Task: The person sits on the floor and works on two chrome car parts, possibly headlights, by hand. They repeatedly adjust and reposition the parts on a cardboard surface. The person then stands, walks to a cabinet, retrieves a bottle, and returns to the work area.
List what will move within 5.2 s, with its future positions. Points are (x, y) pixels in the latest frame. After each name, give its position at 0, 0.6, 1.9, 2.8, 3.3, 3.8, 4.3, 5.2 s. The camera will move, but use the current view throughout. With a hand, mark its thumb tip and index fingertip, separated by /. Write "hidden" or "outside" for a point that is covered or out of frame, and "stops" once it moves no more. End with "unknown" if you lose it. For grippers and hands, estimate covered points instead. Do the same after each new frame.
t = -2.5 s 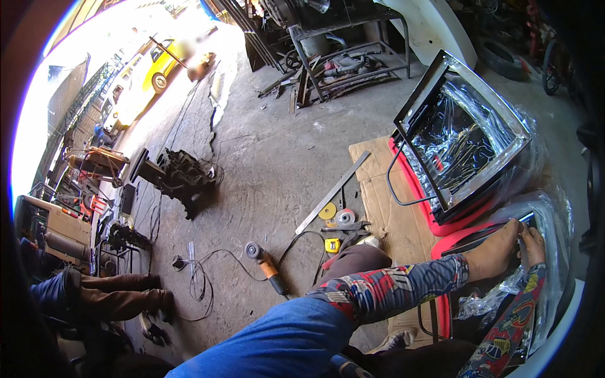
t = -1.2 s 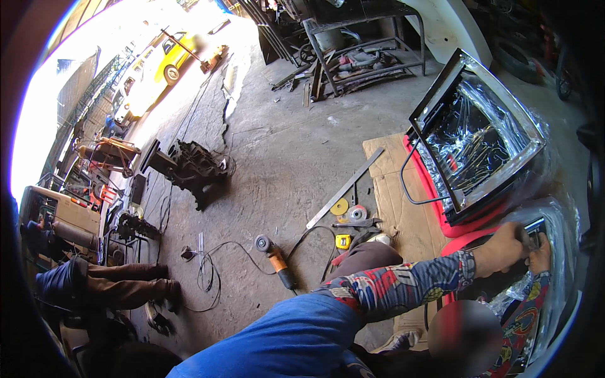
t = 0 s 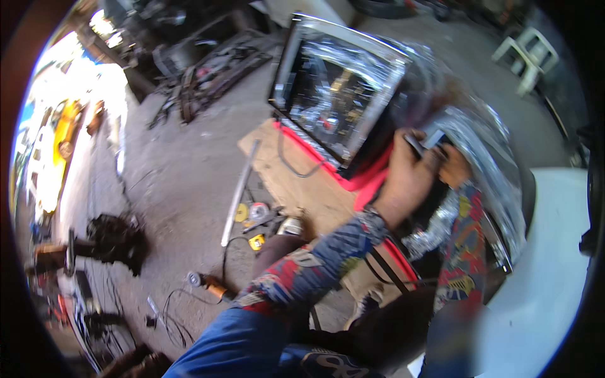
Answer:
metal socket wrench: (416, 146) (409, 164) (449, 308) (497, 298) (509, 300) (512, 291) (510, 315) (344, 301)
left hand: (435, 144)/(423, 131) (410, 162)/(414, 156) (435, 287)/(445, 278) (494, 278)/(495, 274) (506, 301)/(510, 292) (499, 310)/(511, 300) (499, 313)/(503, 300) (346, 299)/(342, 291)
right hand: (433, 166)/(442, 150) (433, 161)/(440, 145) (517, 237)/(509, 237) (511, 230)/(505, 232) (509, 239)/(501, 232) (503, 237)/(497, 235) (506, 239)/(503, 238) (499, 235)/(503, 229)

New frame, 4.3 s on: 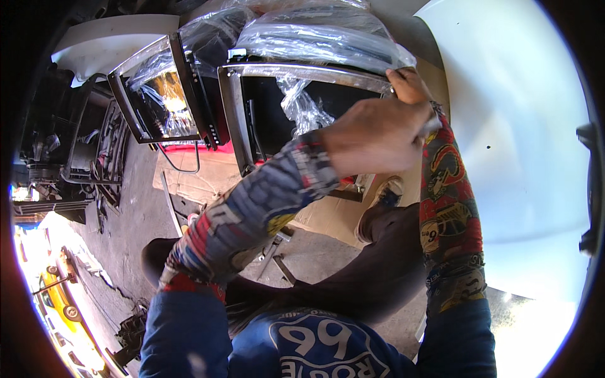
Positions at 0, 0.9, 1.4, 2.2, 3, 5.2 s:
plastic-wrapped red car seat with metal base frame: (312, 99) (312, 99) (312, 99) (309, 109) (316, 97) (314, 123)
metal socket wrench: (427, 127) (305, 243) (304, 240) hidden hidden hidden
left hand: (417, 139)/(410, 120) (309, 241)/(303, 236) (292, 201)/(297, 211) (274, 176)/(286, 185) (271, 154)/(281, 167) (274, 193)/(279, 202)
right hand: (387, 71)/(391, 75) (374, 74)/(383, 68) (390, 74)/(398, 67) (351, 201)/(340, 212) (339, 166)/(336, 185) (328, 205)/(325, 215)

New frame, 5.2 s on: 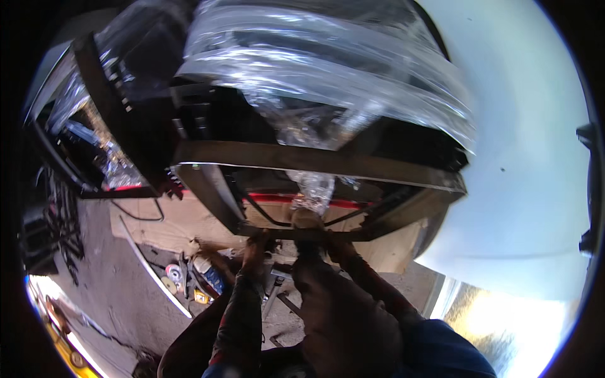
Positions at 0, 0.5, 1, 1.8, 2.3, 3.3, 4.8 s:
plastic-wrapped red car seat with metal base frame: (317, 146) (325, 143) (329, 120) (325, 118) (325, 109) (330, 109) (268, 281)
left hand: (266, 229)/(273, 237) (270, 232)/(278, 240) (268, 218)/(279, 223) (272, 225)/(281, 225) (262, 213)/(279, 222) (268, 209)/(279, 214) (180, 288)/(176, 280)
right hand: (330, 231)/(328, 242) (334, 232)/(331, 242) (349, 221)/(356, 237) (346, 210)/(348, 228) (342, 205)/(344, 223) (346, 204)/(336, 216) (553, 307)/(542, 285)

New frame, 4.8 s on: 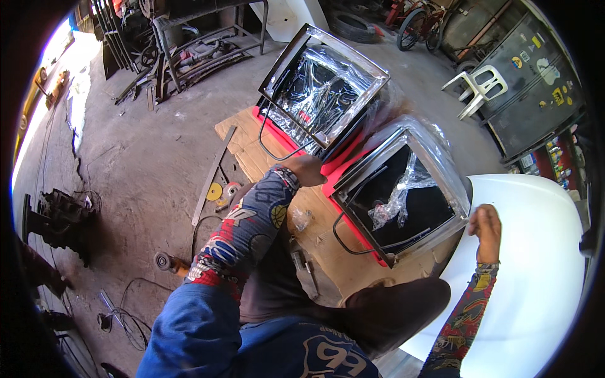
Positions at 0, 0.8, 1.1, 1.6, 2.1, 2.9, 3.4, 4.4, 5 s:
plastic-wrapped red car seat with metal base frame: (402, 189) (412, 194) (412, 193) (412, 195) (411, 197) (400, 199) (403, 198) (401, 192) (403, 191)
left hand: (323, 178)/(310, 177) (341, 196)/(332, 186) (341, 202)/(332, 192) (327, 197)/(322, 186) (326, 197)/(320, 186) (319, 194)/(314, 184) (316, 190)/(310, 180) (346, 210)/(339, 202) (367, 222)/(364, 218)
right hand: (482, 211)/(477, 212) (395, 252)/(398, 247) (390, 253)/(393, 246) (386, 251)/(390, 245) (380, 250)/(385, 243) (438, 230)/(444, 232) (441, 231)/(445, 233) (447, 231)/(448, 234) (444, 230)/(450, 231)

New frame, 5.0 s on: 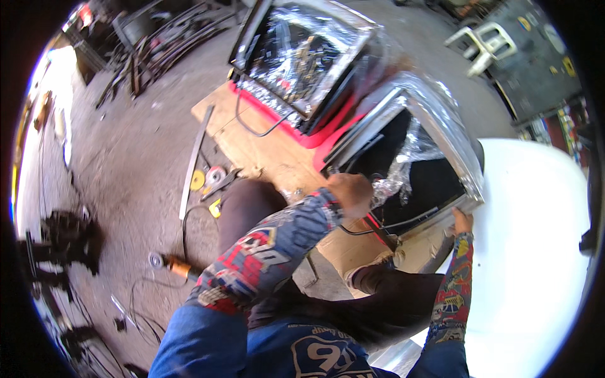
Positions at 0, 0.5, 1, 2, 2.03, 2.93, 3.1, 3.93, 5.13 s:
left hand: (360, 207)/(357, 201) (356, 206)/(352, 192) (350, 220)/(345, 202) (342, 216)/(338, 202) (343, 216)/(339, 202) (342, 212)/(338, 198) stops

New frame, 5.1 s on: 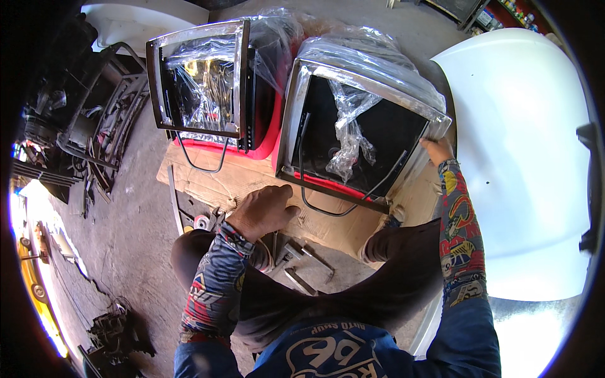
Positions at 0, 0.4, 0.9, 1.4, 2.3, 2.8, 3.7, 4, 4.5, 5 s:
right hand: (421, 138)/(427, 136) (420, 139)/(427, 138) (418, 140)/(426, 139) (417, 139)/(430, 138) (419, 140)/(428, 137) (418, 138)/(427, 138) (429, 128)/(428, 131) (432, 129)/(430, 132) (430, 130)/(428, 133) (421, 139)/(425, 139)

